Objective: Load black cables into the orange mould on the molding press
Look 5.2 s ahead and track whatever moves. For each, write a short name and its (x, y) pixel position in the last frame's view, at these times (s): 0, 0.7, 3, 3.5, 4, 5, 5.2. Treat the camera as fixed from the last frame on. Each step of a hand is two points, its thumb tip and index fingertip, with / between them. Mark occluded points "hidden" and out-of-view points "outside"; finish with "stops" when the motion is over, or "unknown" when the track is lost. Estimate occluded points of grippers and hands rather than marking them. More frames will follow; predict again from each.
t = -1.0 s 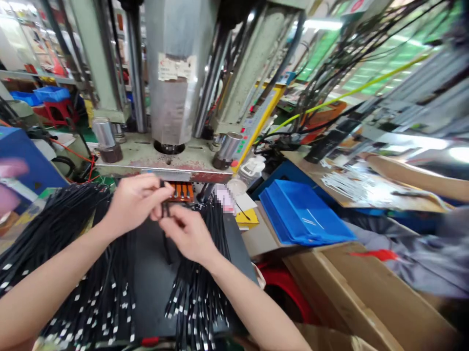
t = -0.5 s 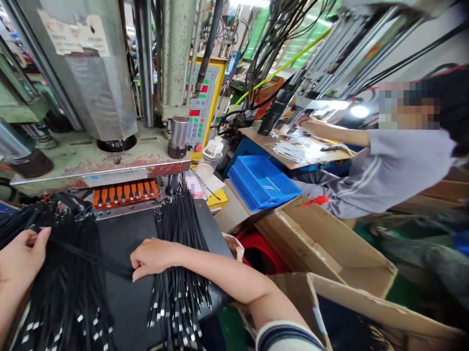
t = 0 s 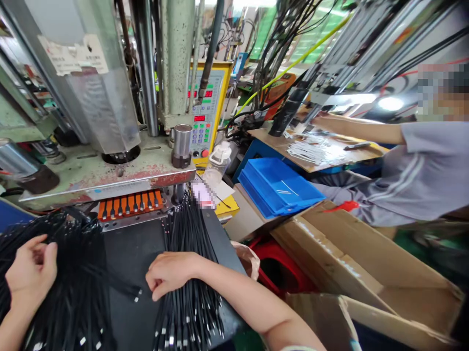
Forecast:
bunch of moulded black cables: (130, 205) (130, 205) (143, 207) (140, 208) (141, 207) (13, 267) outside
left hand: (55, 245)/(46, 236) (114, 219)/(116, 212) (118, 186)/(115, 183) unknown

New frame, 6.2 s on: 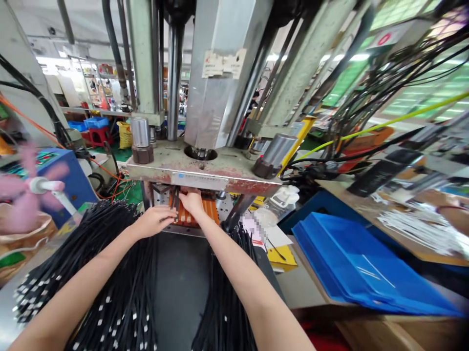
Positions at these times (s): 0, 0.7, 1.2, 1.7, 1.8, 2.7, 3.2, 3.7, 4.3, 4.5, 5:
pair of black cables: hidden hidden hidden hidden (204, 224) (189, 198) (194, 201) (189, 205) stops
left hand: (173, 218)/(178, 217) (185, 204)/(185, 198) (172, 204)/(172, 203) (163, 220)/(156, 224) (175, 221)/(172, 222) (215, 185)/(203, 173) (185, 234)/(194, 218) (195, 190)/(195, 186) (157, 218)/(157, 222) (171, 211)/(169, 215) (216, 201)/(209, 209)
right hand: (178, 190)/(177, 192) (186, 192)/(186, 192) (210, 216)/(213, 217) (224, 241)/(224, 242) (206, 248)/(202, 244) (188, 209)/(188, 211) (191, 202)/(187, 202) (190, 204)/(191, 205) (232, 245)/(233, 252) (215, 244)/(213, 245) (194, 241)/(194, 245)

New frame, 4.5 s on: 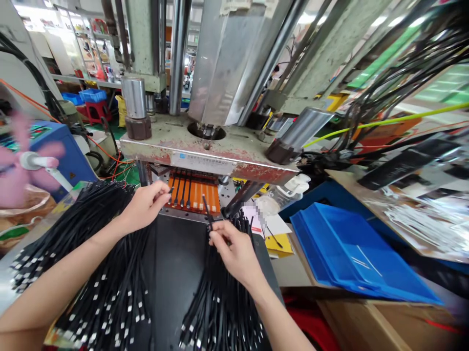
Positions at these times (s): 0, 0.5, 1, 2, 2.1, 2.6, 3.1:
pair of black cables: (208, 214) (203, 214) (212, 181) (203, 197) (204, 191) (200, 193) (200, 193)
left hand: (168, 196)/(166, 200) (220, 187)/(210, 196) (205, 203)/(207, 196) (208, 177)/(206, 175) (208, 177)/(207, 175) (154, 230)/(149, 232) (196, 214)/(193, 218)
right hand: (213, 232)/(211, 232) (191, 229)/(191, 232) (200, 184)/(200, 189) (201, 190)/(203, 193) (202, 188)/(204, 190) (229, 239)/(231, 245) (226, 230)/(226, 234)

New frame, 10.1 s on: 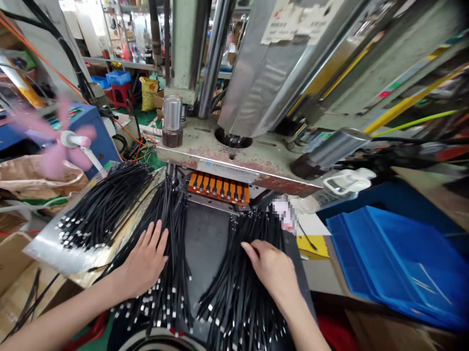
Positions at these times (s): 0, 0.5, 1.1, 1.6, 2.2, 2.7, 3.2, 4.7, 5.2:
pair of black cables: hidden hidden (253, 242) (268, 224) (236, 221) (181, 218) (180, 252) stops
left hand: (164, 255)/(167, 233) (177, 214)/(159, 191) (158, 208)/(157, 189) (158, 189)/(153, 184) (257, 219)/(242, 235) (174, 181)/(167, 190) (153, 188)/(143, 176) unknown
right hand: (242, 241)/(249, 251) (241, 231)/(249, 246) (251, 229)/(250, 229) (264, 230)/(260, 233) (241, 233)/(229, 229) (191, 258)/(198, 267) (198, 194)/(193, 187) unknown

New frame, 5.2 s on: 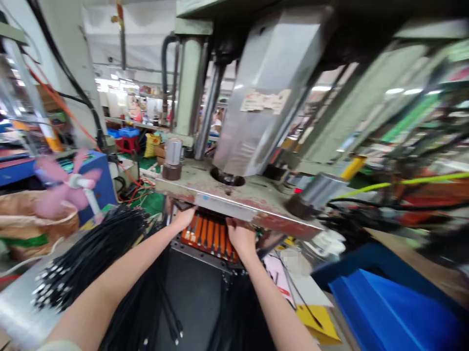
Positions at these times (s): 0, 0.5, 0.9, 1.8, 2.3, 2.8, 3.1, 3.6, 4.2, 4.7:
bunch of moulded black cables: (210, 234) (214, 245) (215, 256) (91, 212) (91, 254) hidden hidden hidden hidden hidden
pair of black cables: (169, 310) (169, 310) (169, 310) (169, 310) (151, 259) (194, 223) (194, 218) (190, 229) (194, 225) (194, 225)
left hand: (196, 201)/(197, 202) (224, 223)/(220, 222) (229, 257)/(228, 255) (106, 215)/(104, 206) (126, 234)/(116, 222) (187, 239)/(189, 238) (186, 247)/(195, 237) (204, 210)/(206, 208) (162, 239)/(159, 240) (192, 243)/(190, 245)
right hand: (227, 218)/(226, 219) (223, 218)/(223, 218) (234, 248)/(234, 250) (199, 305)/(194, 302) (164, 278)/(165, 281) (192, 209)/(193, 212) (194, 215)/(193, 215) (194, 223)/(199, 224) (227, 288)/(231, 299) (216, 279)/(214, 267)

